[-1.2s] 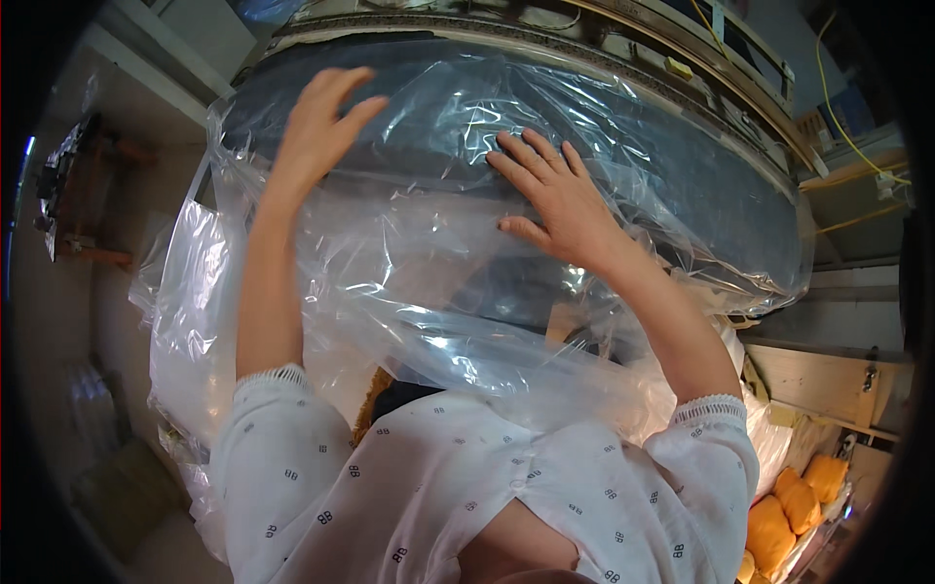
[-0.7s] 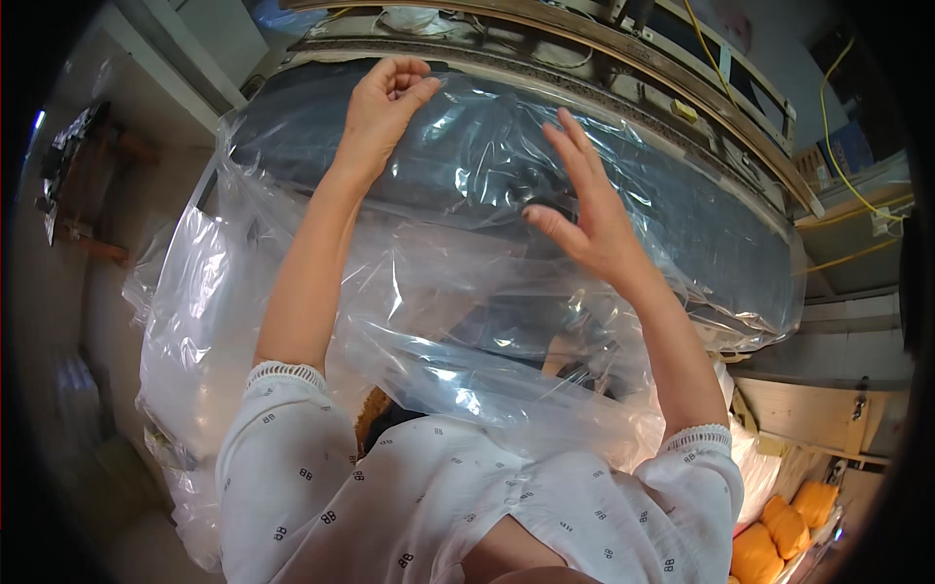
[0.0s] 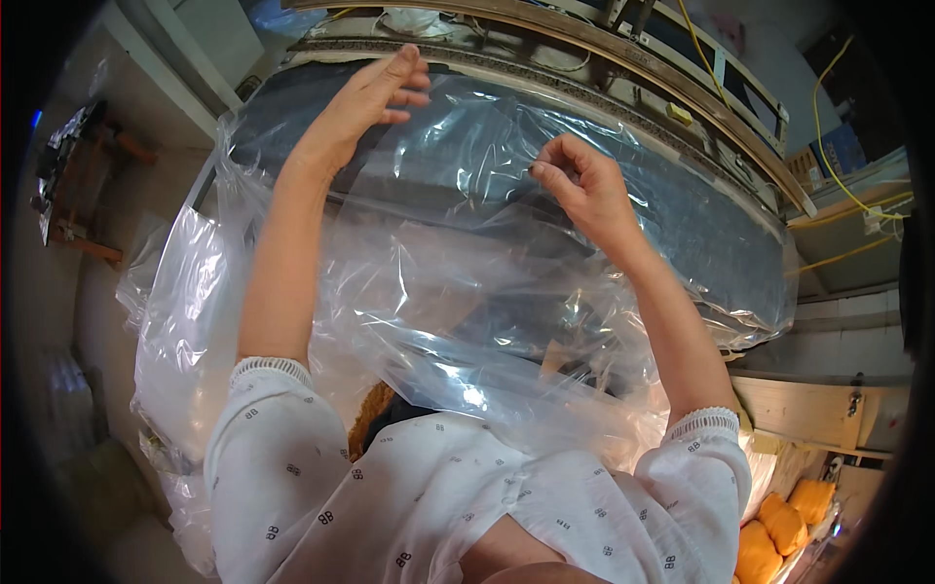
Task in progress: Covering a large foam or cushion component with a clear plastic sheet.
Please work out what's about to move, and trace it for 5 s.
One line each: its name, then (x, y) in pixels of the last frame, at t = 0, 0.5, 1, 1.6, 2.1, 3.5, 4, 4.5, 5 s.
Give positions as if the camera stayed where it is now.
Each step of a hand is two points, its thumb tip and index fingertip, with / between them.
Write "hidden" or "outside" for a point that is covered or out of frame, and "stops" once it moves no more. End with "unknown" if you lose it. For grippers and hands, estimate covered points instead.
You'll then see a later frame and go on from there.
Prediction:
large clear plastic sheet: (475, 260) (472, 258) (429, 269) (432, 268) (429, 265) (610, 279) (575, 282) (579, 297) (537, 247)
left hand: (424, 66)/(431, 76) (439, 85)/(439, 70) (306, 79)/(303, 80) (259, 126)/(257, 125) (258, 108)/(257, 109) (203, 108)/(203, 108) (151, 120)/(156, 118) (118, 222)/(120, 214) (268, 35)/(265, 36)
right hand: (540, 171)/(547, 167) (542, 171)/(552, 167) (626, 230)/(621, 241) (709, 223)/(702, 224) (706, 223)/(706, 233) (781, 266)/(790, 261) (735, 258)/(743, 235) (735, 230)/(738, 224) (792, 231)/(796, 227)

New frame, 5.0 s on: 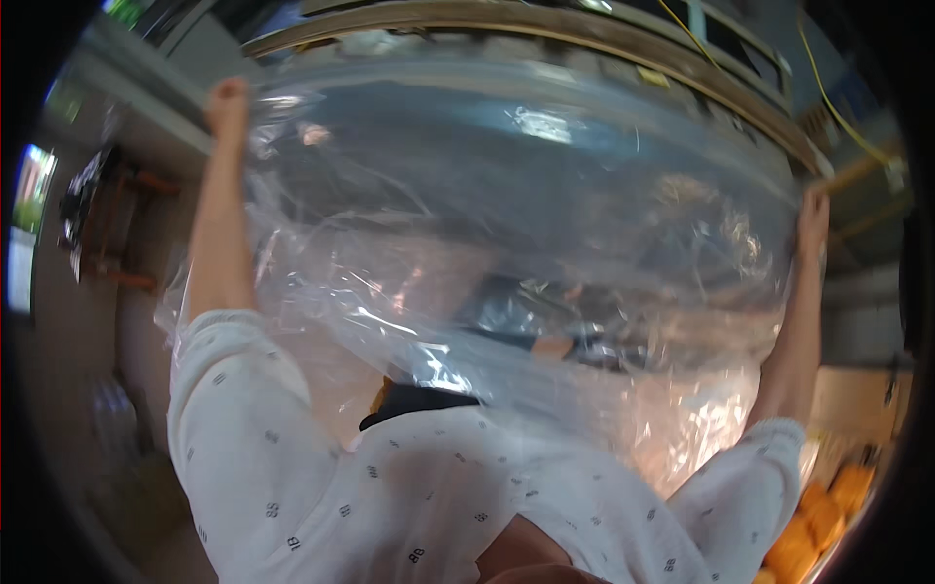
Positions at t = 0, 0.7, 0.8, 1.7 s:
large clear plastic sheet: (504, 248) (481, 231) (480, 229) (574, 250)
left hand: (232, 88)/(231, 88) (295, 78)/(287, 82) (293, 80)/(281, 86) (212, 111)/(209, 113)
right hand: (810, 192)/(814, 187) (799, 188)/(801, 195) (799, 187)/(805, 199) (792, 238)/(803, 232)

